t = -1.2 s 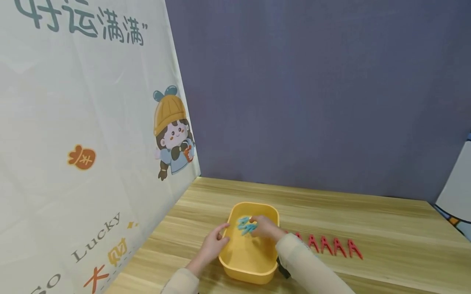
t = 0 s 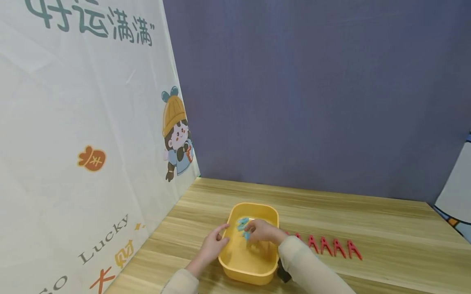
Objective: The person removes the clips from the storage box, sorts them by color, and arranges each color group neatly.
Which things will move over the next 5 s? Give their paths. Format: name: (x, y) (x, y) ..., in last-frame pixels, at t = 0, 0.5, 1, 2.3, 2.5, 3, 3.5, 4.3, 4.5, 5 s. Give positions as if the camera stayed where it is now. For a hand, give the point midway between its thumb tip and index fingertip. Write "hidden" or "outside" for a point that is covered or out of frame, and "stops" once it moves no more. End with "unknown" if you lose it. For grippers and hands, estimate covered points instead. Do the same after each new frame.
blue plastic clip: (247, 235) (245, 229) (252, 227) (283, 219) (289, 220) (296, 220) (302, 221) (313, 225) (316, 227) (321, 234)
right hand: (250, 240) (247, 233) (253, 229) (284, 220) (291, 220) (296, 218) (302, 219) (316, 223) (320, 225) (323, 230)

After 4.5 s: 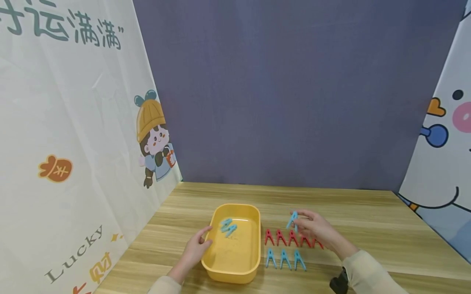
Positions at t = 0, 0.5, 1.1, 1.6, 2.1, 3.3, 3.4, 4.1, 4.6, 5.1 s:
blue plastic clip: (294, 220) (298, 226) (304, 231) (307, 237) (310, 250) (311, 260) stops
right hand: (297, 217) (301, 222) (307, 228) (308, 233) (310, 247) (309, 258) (310, 258) (305, 243) (291, 226) (271, 208)

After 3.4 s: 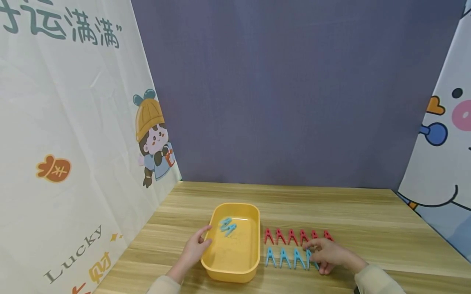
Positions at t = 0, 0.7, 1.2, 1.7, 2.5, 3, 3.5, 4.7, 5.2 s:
right hand: (310, 257) (305, 242) (291, 225) (271, 207) (248, 200) (237, 204) (232, 209) (226, 224) (228, 225)

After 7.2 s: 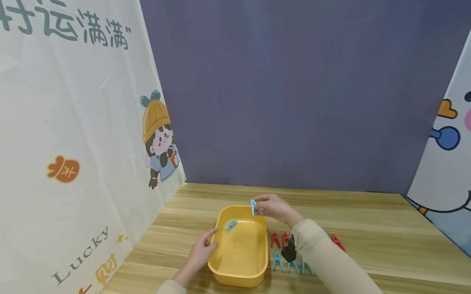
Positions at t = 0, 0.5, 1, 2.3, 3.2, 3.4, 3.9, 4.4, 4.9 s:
blue plastic clip: (255, 207) (265, 206) (271, 206) (306, 210) (322, 225) (325, 230) (330, 242) (334, 254) (334, 262)
right hand: (255, 205) (265, 204) (272, 204) (309, 208) (325, 222) (327, 227) (332, 239) (336, 250) (334, 260)

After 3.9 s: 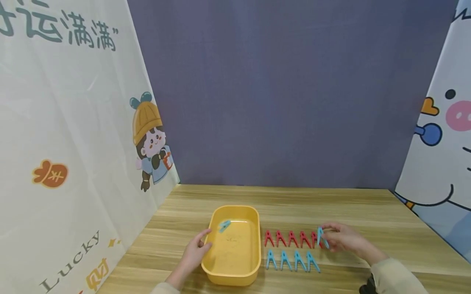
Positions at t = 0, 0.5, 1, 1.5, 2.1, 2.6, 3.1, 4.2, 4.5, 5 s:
blue plastic clip: (322, 237) (326, 247) (325, 255) (328, 261) stops
right hand: (323, 233) (327, 244) (326, 254) (328, 259) (327, 255) (325, 239) (314, 226) (289, 210) (281, 209) (270, 206)

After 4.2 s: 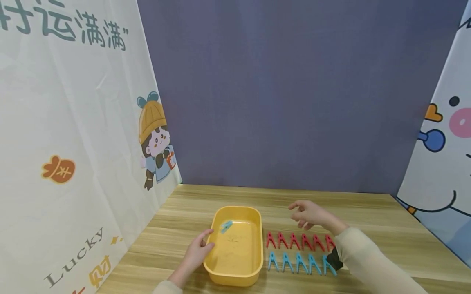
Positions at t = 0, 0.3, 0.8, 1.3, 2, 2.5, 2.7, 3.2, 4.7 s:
right hand: (291, 214) (283, 212) (272, 209) (264, 207) (249, 206) (235, 210) (231, 212) (225, 217) (223, 230)

